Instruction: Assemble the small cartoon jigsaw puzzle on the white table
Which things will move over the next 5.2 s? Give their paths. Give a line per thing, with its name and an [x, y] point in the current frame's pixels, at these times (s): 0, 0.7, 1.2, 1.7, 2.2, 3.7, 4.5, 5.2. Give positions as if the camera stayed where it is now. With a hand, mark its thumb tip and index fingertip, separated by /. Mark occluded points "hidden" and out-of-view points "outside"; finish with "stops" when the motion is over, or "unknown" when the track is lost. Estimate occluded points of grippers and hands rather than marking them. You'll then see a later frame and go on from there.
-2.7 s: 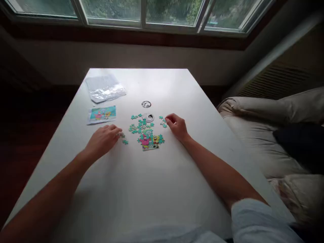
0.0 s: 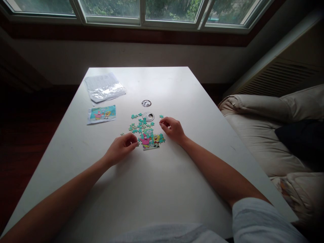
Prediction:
small greenish puzzle piece: [138, 142] [141, 147] [142, 148] hidden hidden [143, 149] stops
left hand: [137, 143]/[136, 144] [141, 148]/[140, 148] [141, 148]/[140, 149] [142, 150]/[145, 150] [141, 152]/[147, 151] [131, 139]/[135, 139] [140, 141]/[139, 143] [135, 140]/[136, 139]
right hand: [162, 124]/[161, 125] [150, 144]/[151, 140] [150, 144]/[151, 140] [158, 128]/[158, 130] [167, 122]/[166, 122] [160, 127]/[159, 126] [146, 141]/[146, 141] [156, 130]/[154, 128]

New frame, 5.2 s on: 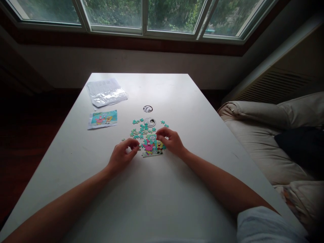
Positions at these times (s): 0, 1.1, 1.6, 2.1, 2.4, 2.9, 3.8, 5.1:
partly assembled cartoon puzzle: [153, 146] [153, 146] [153, 146] [153, 146] [153, 146] [153, 146] [153, 146] [147, 149]
small greenish puzzle piece: [144, 156] [144, 156] [144, 156] [144, 156] [144, 156] [144, 156] [144, 156] [137, 159]
left hand: [137, 147]/[138, 146] [138, 149]/[140, 147] [132, 144]/[135, 143] [127, 135]/[129, 134] [126, 129]/[129, 129] [128, 125]/[133, 125] [126, 128]/[129, 128] [137, 143]/[139, 144]
right hand: [159, 137]/[157, 135] [160, 136]/[158, 136] [166, 128]/[164, 128] [171, 125]/[170, 123] [170, 124]/[169, 124] [169, 123]/[167, 123] [167, 125]/[165, 124] [147, 133]/[145, 132]

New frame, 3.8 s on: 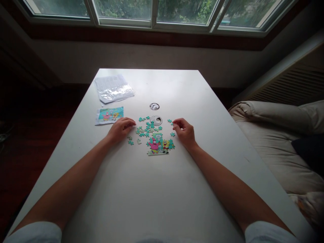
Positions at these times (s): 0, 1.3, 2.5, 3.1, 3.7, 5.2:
partly assembled cartoon puzzle: [159, 145] [152, 148] [151, 147] [151, 145] [150, 141] [151, 141]
small greenish puzzle piece: [149, 154] [143, 158] [140, 156] hidden hidden hidden
left hand: [132, 127]/[136, 126] [143, 142]/[145, 144] [141, 141]/[144, 141] [144, 148]/[149, 138] [143, 145]/[147, 134] [144, 147]/[149, 136]
right hand: [175, 125]/[173, 124] [153, 133]/[151, 131] [155, 132]/[156, 131] [155, 131]/[153, 129] [156, 131]/[155, 129] [158, 145]/[158, 146]

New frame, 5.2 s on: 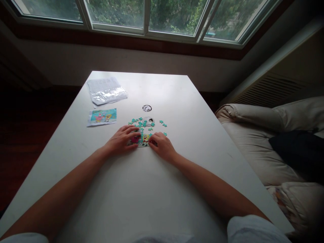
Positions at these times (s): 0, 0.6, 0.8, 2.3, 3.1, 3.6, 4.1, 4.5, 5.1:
left hand: [137, 145]/[142, 135] [137, 144]/[142, 135] [137, 144]/[143, 135] [118, 125]/[121, 124] [127, 132]/[122, 134] [126, 133]/[126, 134] [125, 130]/[127, 131] [125, 131]/[128, 131] [123, 137]/[123, 137]
right hand: [150, 143]/[150, 144] [153, 147]/[150, 147] [153, 149]/[149, 148] [154, 143]/[151, 144] [155, 143]/[151, 144] [157, 139]/[153, 139] stops

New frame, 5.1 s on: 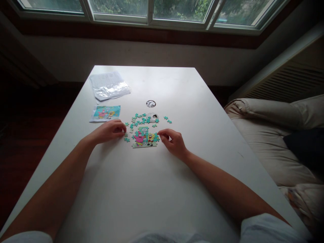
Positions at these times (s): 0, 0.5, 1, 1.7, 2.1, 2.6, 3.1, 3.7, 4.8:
pale green puzzle piece: [126, 134] [126, 127] [138, 129] [152, 138] [159, 141] stops
left hand: [126, 134]/[126, 134] [126, 127]/[127, 128] [138, 130]/[137, 129] [150, 140]/[148, 140] [150, 148]/[155, 145] [149, 149]/[155, 146] [149, 151]/[157, 145] [149, 151]/[157, 143] [151, 151]/[158, 142]
right hand: [162, 136]/[158, 135] [163, 134]/[159, 134] [161, 136]/[157, 135] [155, 139]/[155, 140] [162, 140]/[163, 142] [161, 142]/[162, 142] [161, 142]/[162, 143] [158, 145]/[161, 143] [158, 143]/[158, 142]

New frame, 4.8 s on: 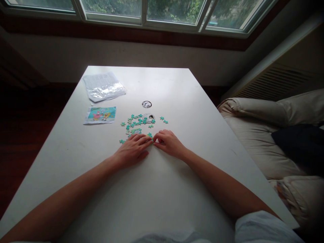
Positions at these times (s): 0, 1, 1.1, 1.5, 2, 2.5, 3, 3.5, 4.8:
partly assembled cartoon puzzle: [143, 136] [141, 135] [141, 136] [143, 138] [144, 142] [146, 144] stops
pale green puzzle piece: [153, 142] [153, 143] [153, 143] [155, 144] [158, 148] stops
left hand: [148, 152]/[154, 143] [147, 153]/[154, 141] [148, 153]/[154, 140] [152, 162]/[156, 141] [154, 166]/[159, 145] [131, 132]/[134, 131] [126, 132]/[128, 130] [128, 133]/[130, 132] [128, 130]/[129, 127]
right hand: [154, 144]/[155, 143] [154, 142]/[156, 143] [155, 140]/[157, 142] [167, 125]/[168, 128] [163, 127]/[164, 130] [163, 128]/[163, 131] [164, 128]/[163, 131] [169, 124]/[168, 128] [166, 126]/[166, 129]

